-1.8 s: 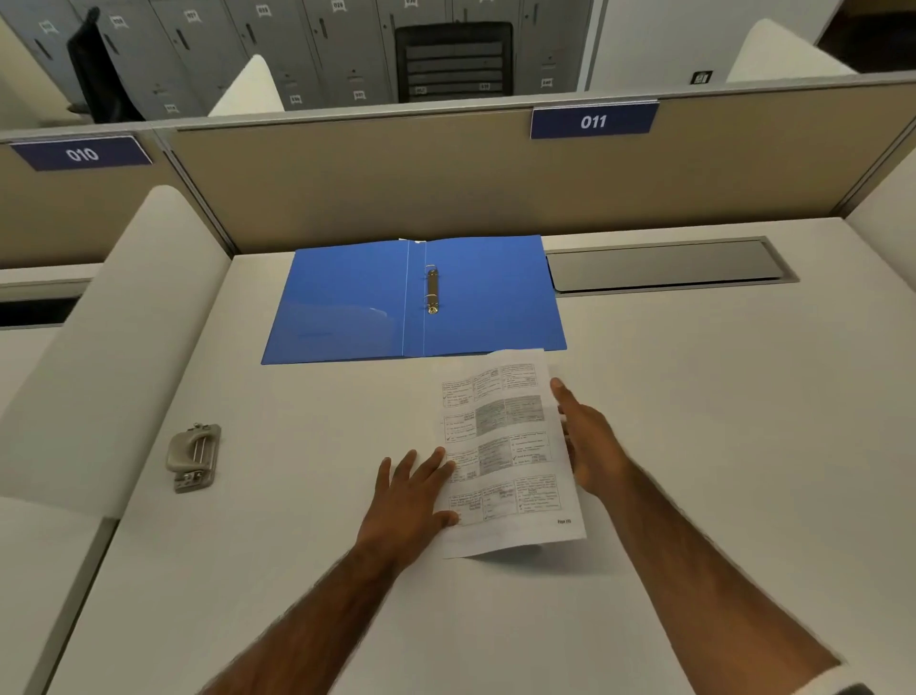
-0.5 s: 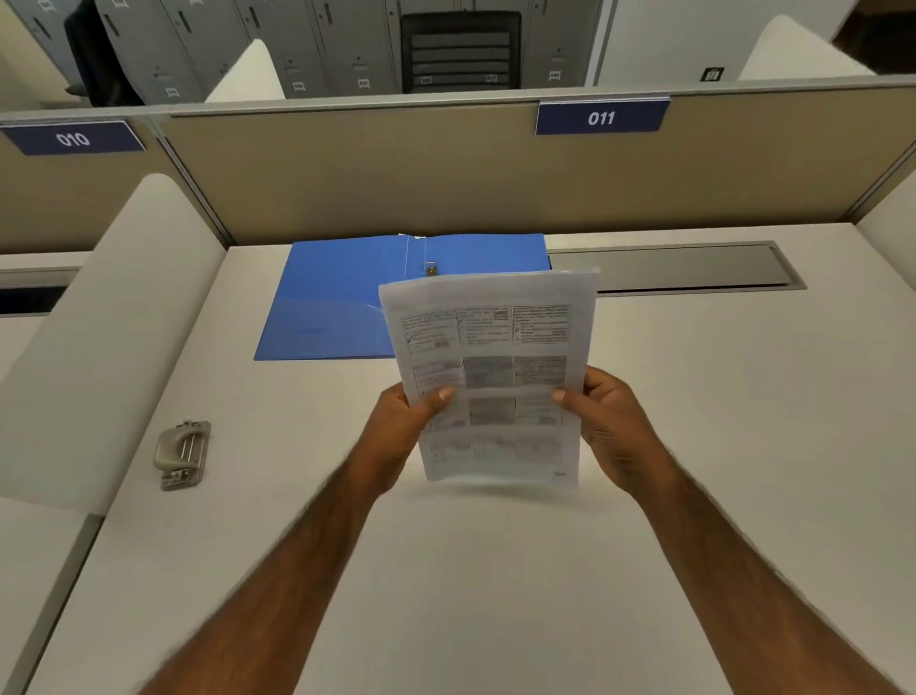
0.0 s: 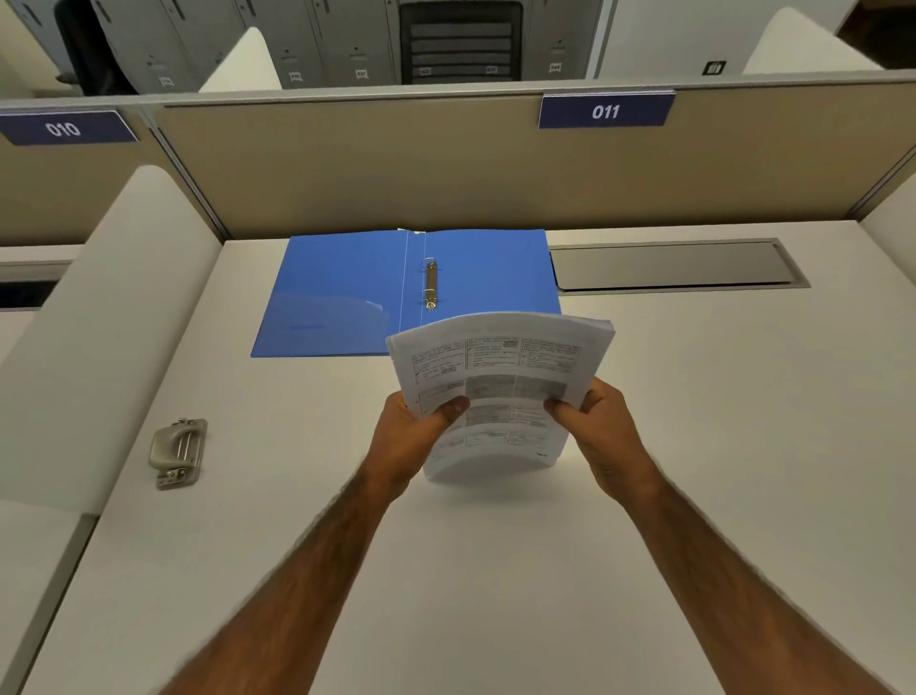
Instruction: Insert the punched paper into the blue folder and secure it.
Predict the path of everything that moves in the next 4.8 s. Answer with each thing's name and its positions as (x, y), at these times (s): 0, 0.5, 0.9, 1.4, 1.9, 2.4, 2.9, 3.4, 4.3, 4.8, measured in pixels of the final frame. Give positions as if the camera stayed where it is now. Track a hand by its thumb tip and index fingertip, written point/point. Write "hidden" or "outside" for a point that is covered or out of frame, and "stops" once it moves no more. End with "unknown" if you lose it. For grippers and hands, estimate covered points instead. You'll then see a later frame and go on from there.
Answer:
stack of punched printed papers: (497, 394) (496, 368) (535, 351) (536, 343) (540, 363) (543, 409) (543, 421) (568, 351) (564, 378) (555, 419)
blue ring binder folder: (411, 289) (411, 289) (411, 289) (412, 289) (448, 358) (452, 409) (452, 419) stops
left hand: (466, 401)/(457, 372) (462, 360)/(465, 353) (425, 315)/(425, 301) (426, 292)/(429, 296) (457, 357)/(456, 368) (461, 418)/(458, 426) (465, 422)/(459, 432) (533, 358)/(532, 338) (527, 368)/(526, 361) (449, 398)/(457, 395)
right hand: (540, 402)/(534, 373) (548, 393)/(540, 376) (584, 370)/(574, 357) (582, 358)/(571, 346) (586, 371)/(574, 360) (592, 420)/(579, 405) (588, 419)/(579, 404) (617, 374)/(614, 348) (616, 389)/(611, 378) (600, 419)/(592, 408)

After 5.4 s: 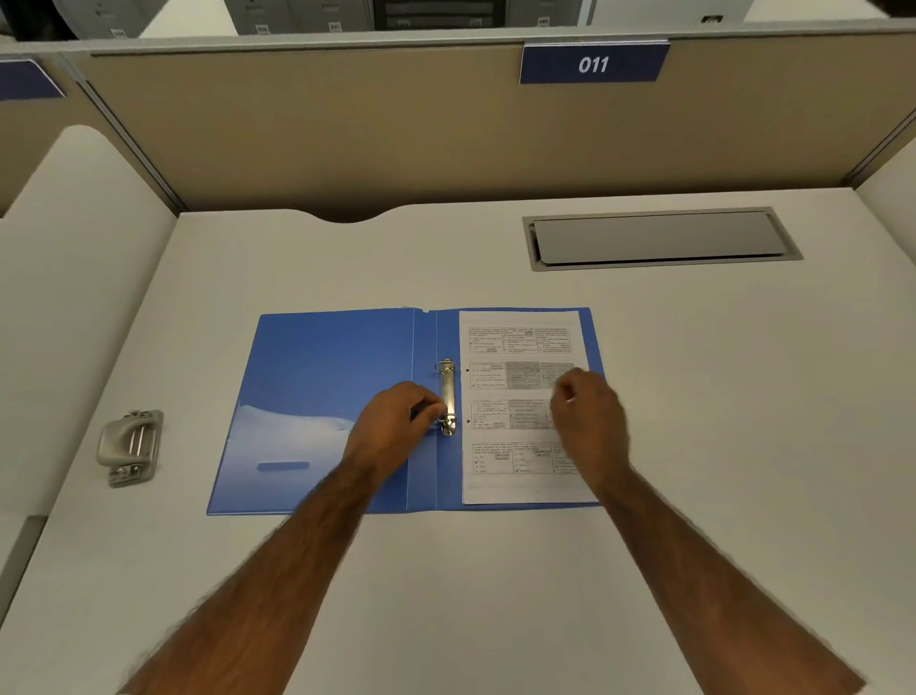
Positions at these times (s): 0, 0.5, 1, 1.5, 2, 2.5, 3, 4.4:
stack of punched printed papers: (528, 401) (528, 401) (528, 401) (528, 401) (528, 401) (528, 401) (530, 403) (512, 379)
left hand: (437, 406)/(437, 404) (442, 413)/(438, 413) (432, 420)/(431, 414) (485, 488)/(496, 459) (496, 489)/(500, 458) (496, 491)/(499, 459) (495, 491)/(498, 461) (449, 413)/(450, 397)
right hand: (550, 394)/(548, 396) (465, 423)/(458, 420) (470, 421)/(462, 420) (570, 442)/(597, 431) (570, 459)/(610, 462) (556, 463)/(605, 458) (568, 389)/(567, 402) (545, 383)/(541, 371)

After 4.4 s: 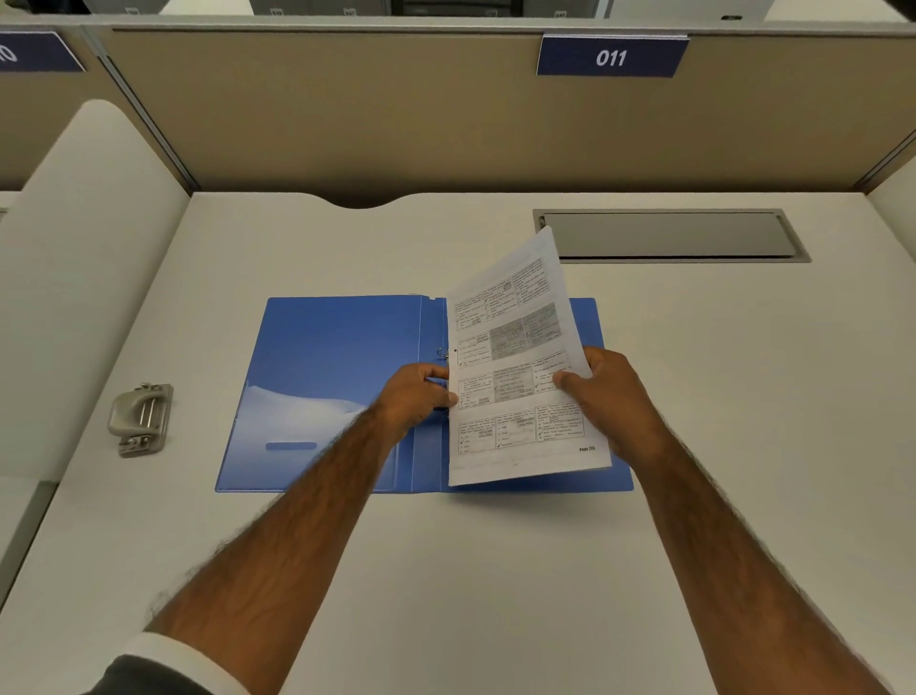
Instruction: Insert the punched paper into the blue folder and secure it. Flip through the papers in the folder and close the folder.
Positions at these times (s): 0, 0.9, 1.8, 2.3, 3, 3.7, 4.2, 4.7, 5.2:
stack of punched printed papers: (518, 367) (530, 367) (524, 388) (522, 389) (521, 386) (520, 385) (520, 384) (522, 378) (513, 378)
left hand: (454, 398)/(456, 383) (444, 368)/(449, 369) (464, 331)/(438, 350) (472, 340)/(434, 344) (477, 348)/(440, 349) (468, 356)/(439, 351) (512, 449)/(504, 395) (499, 438)/(493, 389) (523, 416)/(512, 402)
right hand: (551, 371)/(548, 358) (561, 369)/(558, 353) (566, 397)/(564, 388) (574, 394)/(593, 411) (438, 397)/(460, 416) (452, 397)/(471, 413) (526, 463)/(590, 441) (534, 461)/(588, 440) (546, 388)/(563, 375)

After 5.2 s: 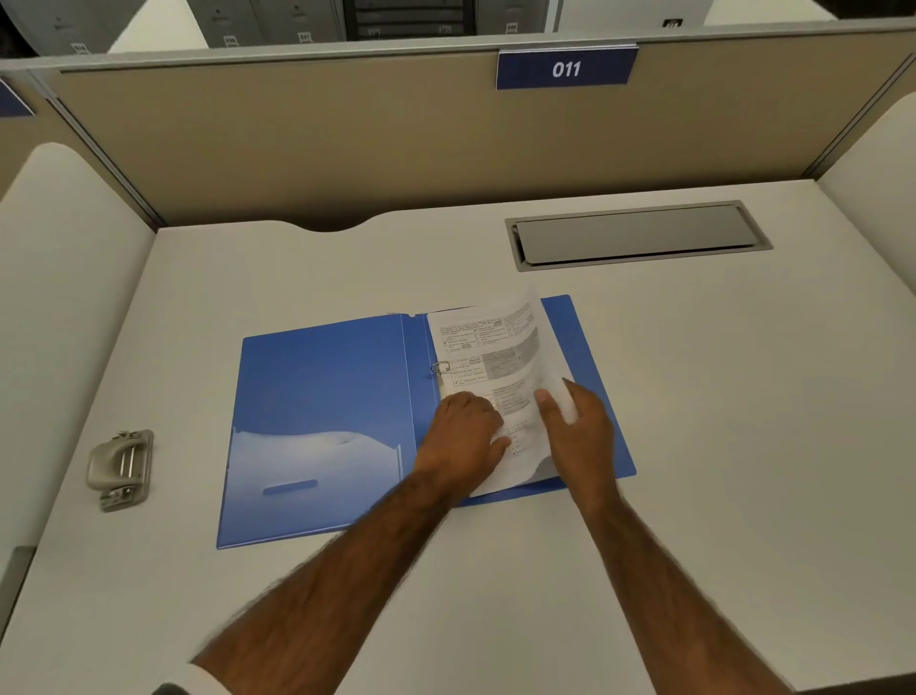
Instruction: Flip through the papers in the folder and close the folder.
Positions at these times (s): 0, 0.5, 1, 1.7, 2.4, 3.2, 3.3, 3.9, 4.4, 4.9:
stack of punched printed papers: (502, 390) (483, 396) (442, 408) (445, 408) (447, 407) (444, 409) (446, 409) (430, 405) (444, 405) (463, 400)
left hand: (517, 427)/(503, 414) (415, 358)/(421, 369) (327, 401)/(326, 412) (368, 377)/(344, 360) (339, 391)/(337, 391) (326, 399)/(314, 403) (332, 399)/(315, 393) (492, 355)/(486, 381) (504, 363)/(492, 380) (391, 366)/(387, 386)
right hand: (536, 397)/(551, 382) (512, 425)/(532, 406) (533, 457)/(585, 438) (522, 459)/(545, 419) (492, 454)/(537, 422) (545, 460)/(590, 442) (545, 465)/(582, 444) (518, 472)/(526, 426) (533, 402)/(546, 381) (566, 385)/(572, 405)

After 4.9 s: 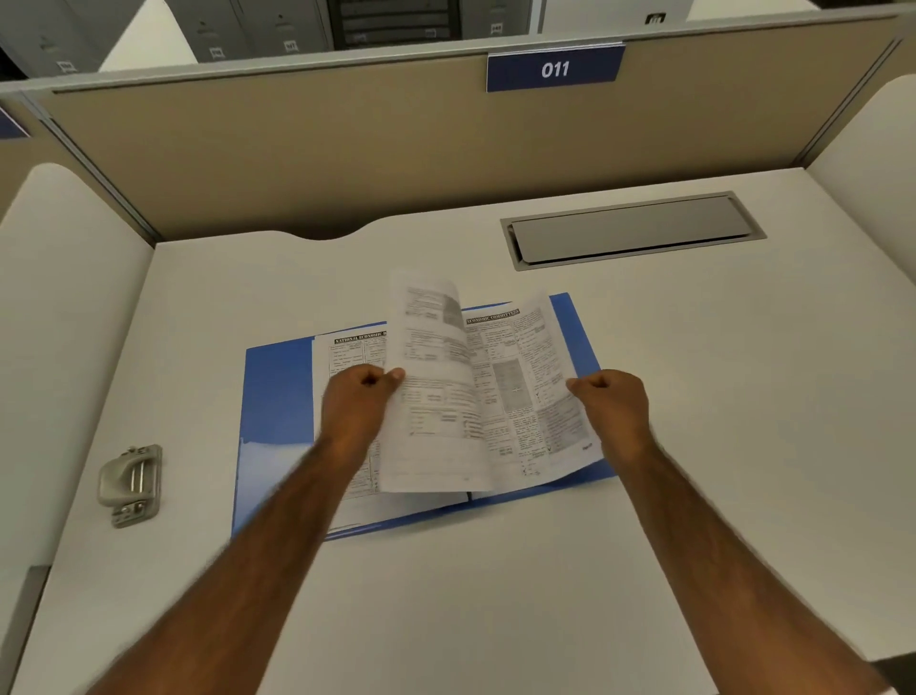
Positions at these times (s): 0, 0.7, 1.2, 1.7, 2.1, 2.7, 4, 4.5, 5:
stack of punched printed papers: (469, 401) (450, 410) (439, 406) (371, 422) (365, 421) (372, 420) (380, 398) (485, 369) (524, 393)
left hand: (397, 371)/(394, 391) (317, 425)/(313, 445) (307, 422)/(304, 448) (304, 421)/(295, 441) (299, 417)/(294, 440) (293, 422)/(291, 438) (378, 379)/(383, 370) (444, 390)/(451, 369) (469, 398)/(464, 365)
right hand: (571, 382)/(577, 401) (572, 404)/(585, 411) (508, 365)/(518, 371) (346, 431)/(360, 429) (313, 427)/(343, 451) (310, 513)/(361, 441) (387, 498)/(413, 420) (498, 435)/(511, 418) (541, 444)/(548, 434)

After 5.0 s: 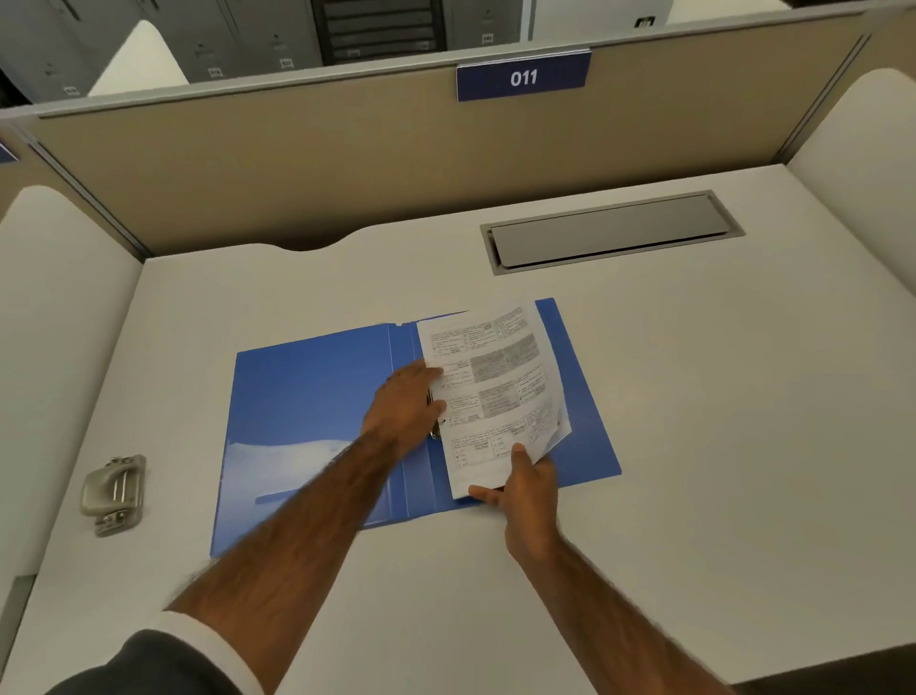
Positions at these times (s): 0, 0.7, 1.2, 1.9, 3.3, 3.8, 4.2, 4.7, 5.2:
stack of punched printed papers: (494, 394) (494, 395) (500, 398) (500, 398) (500, 398) (500, 398) (551, 479) hidden hidden
blue ring binder folder: (409, 420) (409, 420) (409, 420) (409, 420) (409, 404) (467, 388) (515, 383) (513, 397) (509, 401)
left hand: (442, 400)/(438, 368) (462, 408)/(438, 362) (460, 409)/(434, 358) (342, 436)/(321, 403) (191, 332)/(247, 373) (414, 336)/(440, 333) (502, 415)/(461, 380) (497, 434)/(476, 394) (486, 437)/(419, 428)
right hand: (512, 444)/(519, 434) (508, 475)/(501, 497) (511, 473)/(506, 498) (435, 482)/(445, 438) (339, 480)/(352, 427) (454, 320)/(446, 310) (574, 364)/(574, 364) (580, 419)/(603, 415) (584, 428)/(598, 410)

